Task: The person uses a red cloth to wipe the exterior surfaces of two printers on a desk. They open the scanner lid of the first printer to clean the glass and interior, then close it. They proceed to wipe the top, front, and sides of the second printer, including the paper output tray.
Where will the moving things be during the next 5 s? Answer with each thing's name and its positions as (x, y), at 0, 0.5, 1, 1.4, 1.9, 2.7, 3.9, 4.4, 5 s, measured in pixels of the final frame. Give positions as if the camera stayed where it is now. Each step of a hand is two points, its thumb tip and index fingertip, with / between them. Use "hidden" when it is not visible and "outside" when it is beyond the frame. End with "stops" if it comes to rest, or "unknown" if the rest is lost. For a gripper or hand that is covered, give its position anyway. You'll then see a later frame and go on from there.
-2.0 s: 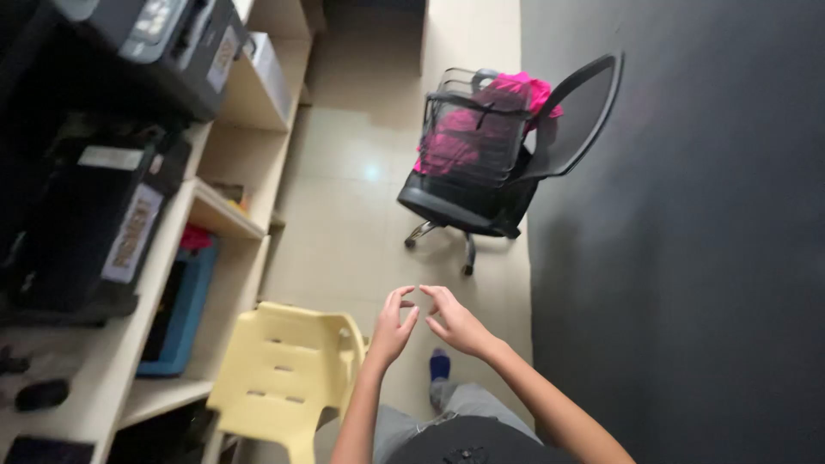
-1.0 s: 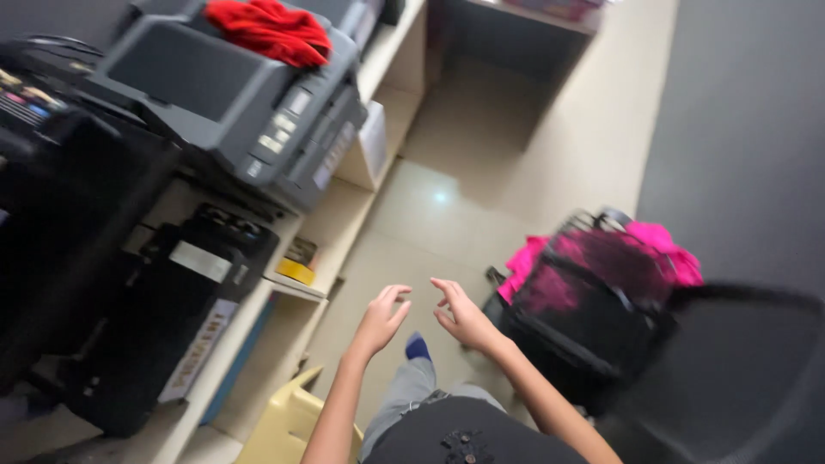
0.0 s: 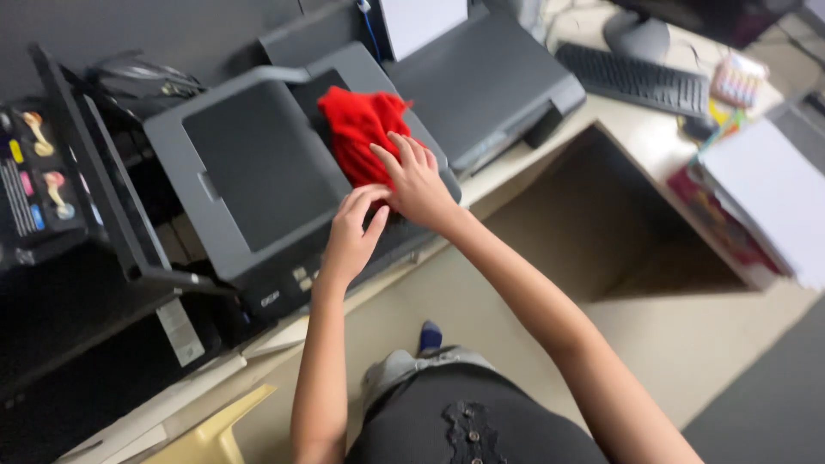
red cloth: (363, 129) (376, 135) (420, 158) (391, 134) (372, 97) (378, 87) (377, 75) (423, 159) (419, 106)
left hand: (385, 208)/(385, 192) (367, 168)/(348, 138) (374, 141)/(346, 108) (377, 151)/(347, 114) (381, 151)/(353, 121) (374, 137)/(353, 115) (369, 135)/(360, 129) (377, 137)/(361, 127) (414, 131)/(381, 111)
right hand: (380, 190)/(374, 145) (379, 140)/(371, 120) (427, 162)/(410, 169) (353, 127)/(347, 101) (344, 92)/(342, 55) (363, 108)/(346, 76) (373, 82)/(353, 57) (434, 168)/(415, 149) (432, 90)/(429, 72)

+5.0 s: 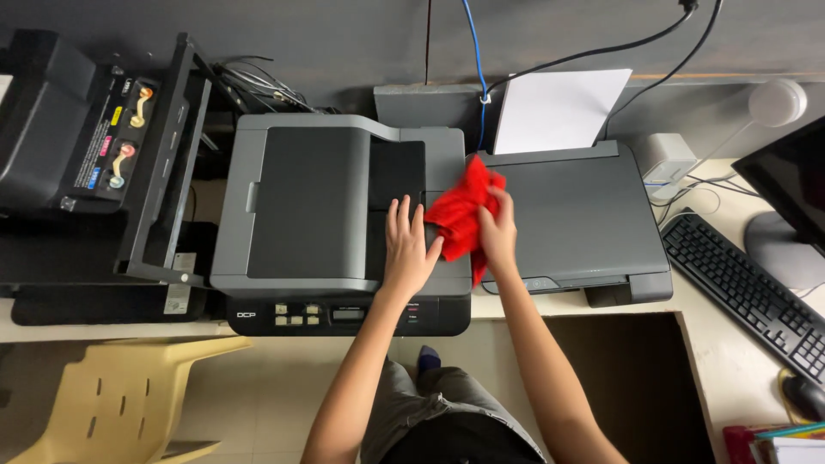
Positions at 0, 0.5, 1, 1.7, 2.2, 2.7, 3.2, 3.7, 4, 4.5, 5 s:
red cloth: (467, 214) (509, 232) (424, 201) (483, 270) (505, 248) (429, 231) (436, 264) (435, 203) (436, 227) (444, 220) (469, 288)
small gray paper stopper flap: hidden (459, 205) (450, 209) (439, 214) (449, 218) (472, 215) stops
left hand: (440, 239)/(418, 207) (457, 244)/(449, 207) (398, 225)/(384, 201) (442, 240)/(411, 215) (441, 231)/(452, 209) (395, 222)/(394, 201) (401, 219)/(399, 198) (407, 220)/(401, 200) (410, 221)/(412, 206) (411, 218)/(417, 209) (412, 224)/(410, 207)
right hand: (483, 208)/(490, 190) (519, 243)/(534, 222) (413, 222)/(411, 197) (502, 268)/(502, 252) (527, 257)/(533, 238) (403, 237)/(409, 213) (419, 282)/(418, 260) (420, 189)/(423, 168) (441, 238)/(434, 216) (456, 233)/(445, 218) (488, 269)/(493, 233)

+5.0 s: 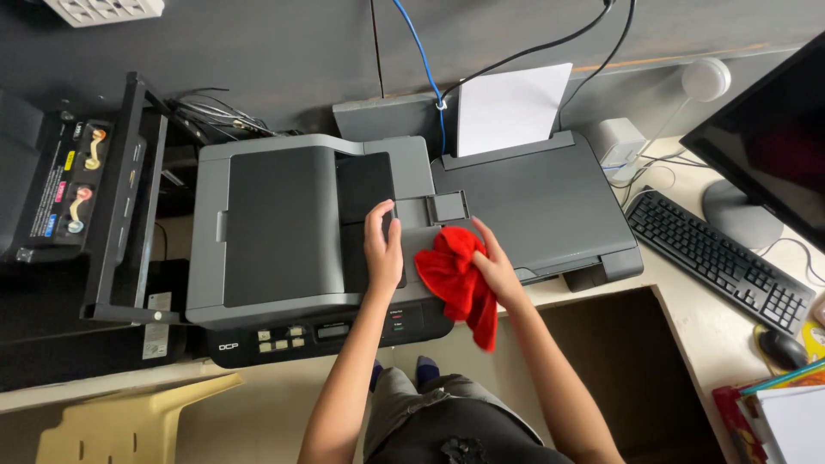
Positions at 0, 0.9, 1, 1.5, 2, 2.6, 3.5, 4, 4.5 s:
red cloth: (459, 277) (412, 195) (409, 196) (417, 214) (406, 189) (416, 200) (411, 191) (412, 216) (415, 238)
left hand: (395, 221)/(391, 205) (385, 219)/(378, 207) (377, 222)/(371, 211) (372, 216)/(369, 208) (373, 218)/(367, 210) (376, 219)/(372, 212) (370, 221)/(370, 215) (350, 216)/(352, 208) (347, 218)/(353, 212)
right hand: (475, 256)/(474, 221) (368, 192)/(354, 169) (367, 187)/(357, 169) (381, 206)/(372, 200) (370, 180)/(363, 166) (366, 186)/(364, 167) (360, 191)/(355, 166) (370, 240)/(363, 211) (367, 245)/(358, 219)

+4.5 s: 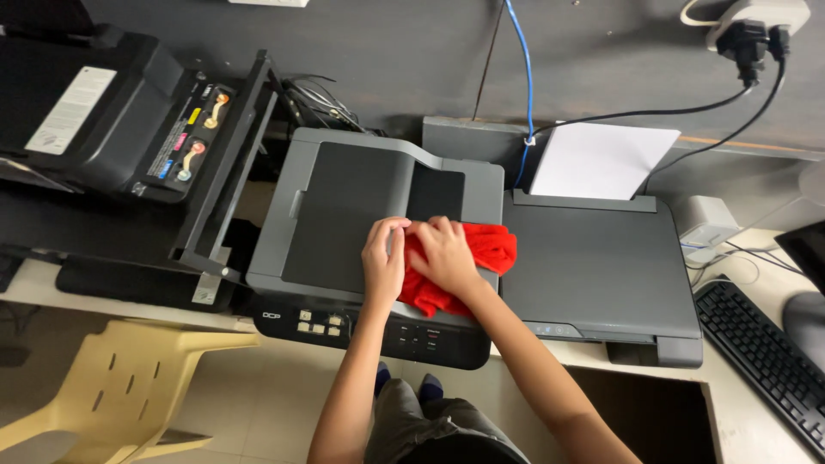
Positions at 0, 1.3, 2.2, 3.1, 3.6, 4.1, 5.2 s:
red cloth: (456, 263) (460, 220) (467, 257) (457, 250) (451, 238) (446, 232) (443, 243)
left hand: (398, 227)/(405, 223) (403, 233)/(406, 230) (400, 240)/(402, 231) (384, 254)/(387, 247) (384, 253)/(385, 248) (386, 253)/(388, 249) (381, 252)/(382, 245)
right hand: (409, 257)/(408, 230) (412, 210)/(410, 191) (461, 278)/(436, 263) (431, 262)/(408, 241) (437, 260)/(419, 236) (420, 241)/(408, 230) (407, 244)/(397, 226)

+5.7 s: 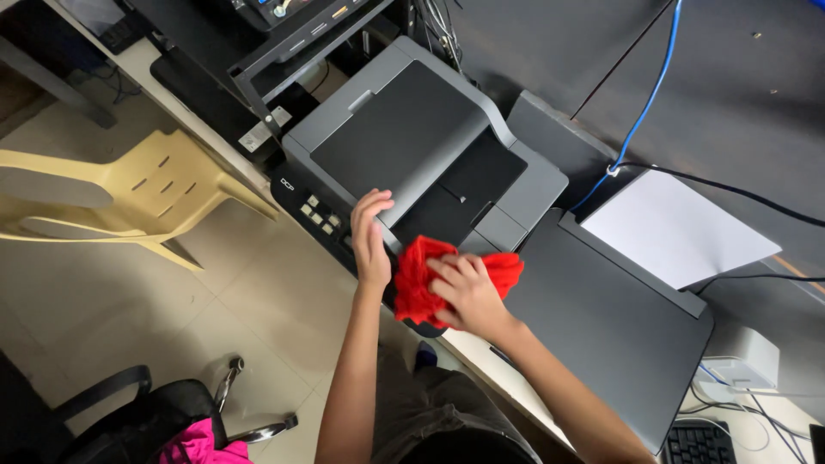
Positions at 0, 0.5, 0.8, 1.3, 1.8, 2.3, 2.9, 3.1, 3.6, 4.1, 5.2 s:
red cloth: (446, 278) (403, 244) (343, 193) (347, 198) (379, 159) (402, 130) (419, 100) (426, 108) (424, 150) (421, 132) (442, 125)
black document feeder cover: (400, 139) (400, 139) (400, 139) (400, 139) (400, 139) (400, 139) (400, 139) (400, 139) (400, 139) (400, 139) (377, 165)
left hand: (376, 220)/(391, 204) (309, 211)/(332, 189) (289, 188)/(278, 167) (310, 199)/(297, 173) (330, 150)/(328, 124) (358, 139)/(343, 98) (408, 155)/(407, 106) (405, 166)/(407, 120) (396, 177)/(403, 138) (356, 145)/(351, 112) (365, 129)/(368, 117)
right hand: (441, 314)/(436, 288) (384, 255)/(365, 232) (303, 197)/(286, 176) (321, 214)/(301, 191) (338, 156)/(334, 117) (363, 133)/(364, 98) (413, 103)/(428, 68) (426, 128)/(443, 95) (430, 154)/(457, 126) (395, 140)/(406, 100) (442, 134)/(464, 106)

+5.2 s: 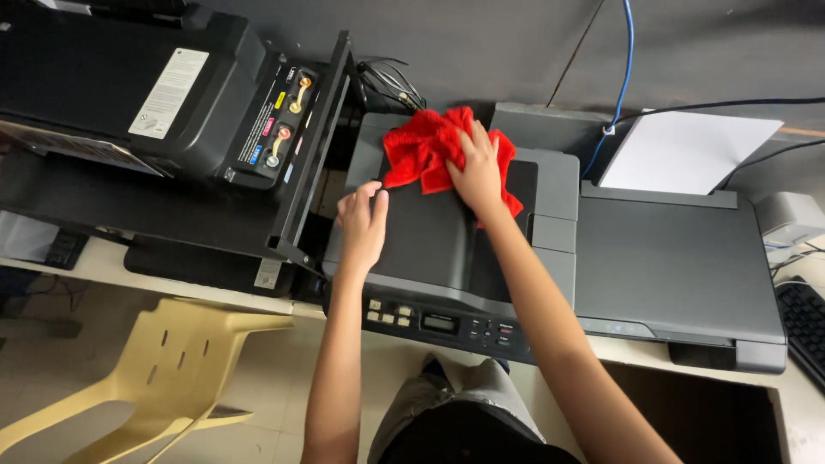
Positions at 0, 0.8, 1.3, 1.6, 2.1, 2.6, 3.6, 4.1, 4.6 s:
red cloth: (445, 155) (537, 265) (535, 300) (527, 252) (587, 152) (424, 245) (419, 221) (424, 220) (429, 180)
black document feeder cover: (423, 226) (549, 195) (542, 209) (519, 209) (523, 217) stops
left hand: (386, 198)/(377, 185) (506, 265)/(541, 215) (553, 266)/(577, 230) (544, 271)/(569, 238) (489, 240)/(490, 213) (361, 218)/(345, 191) (349, 205)/(351, 185) (361, 209)/(353, 179) (380, 221)/(363, 185)
right hand: (448, 163)/(457, 128) (563, 270)/(563, 244) (519, 237)/(524, 210) (518, 165)/(524, 151) (595, 157)/(606, 118) (372, 241)/(368, 205) (375, 222)/(366, 184) (385, 222)/(385, 194) (398, 162)/(405, 133)

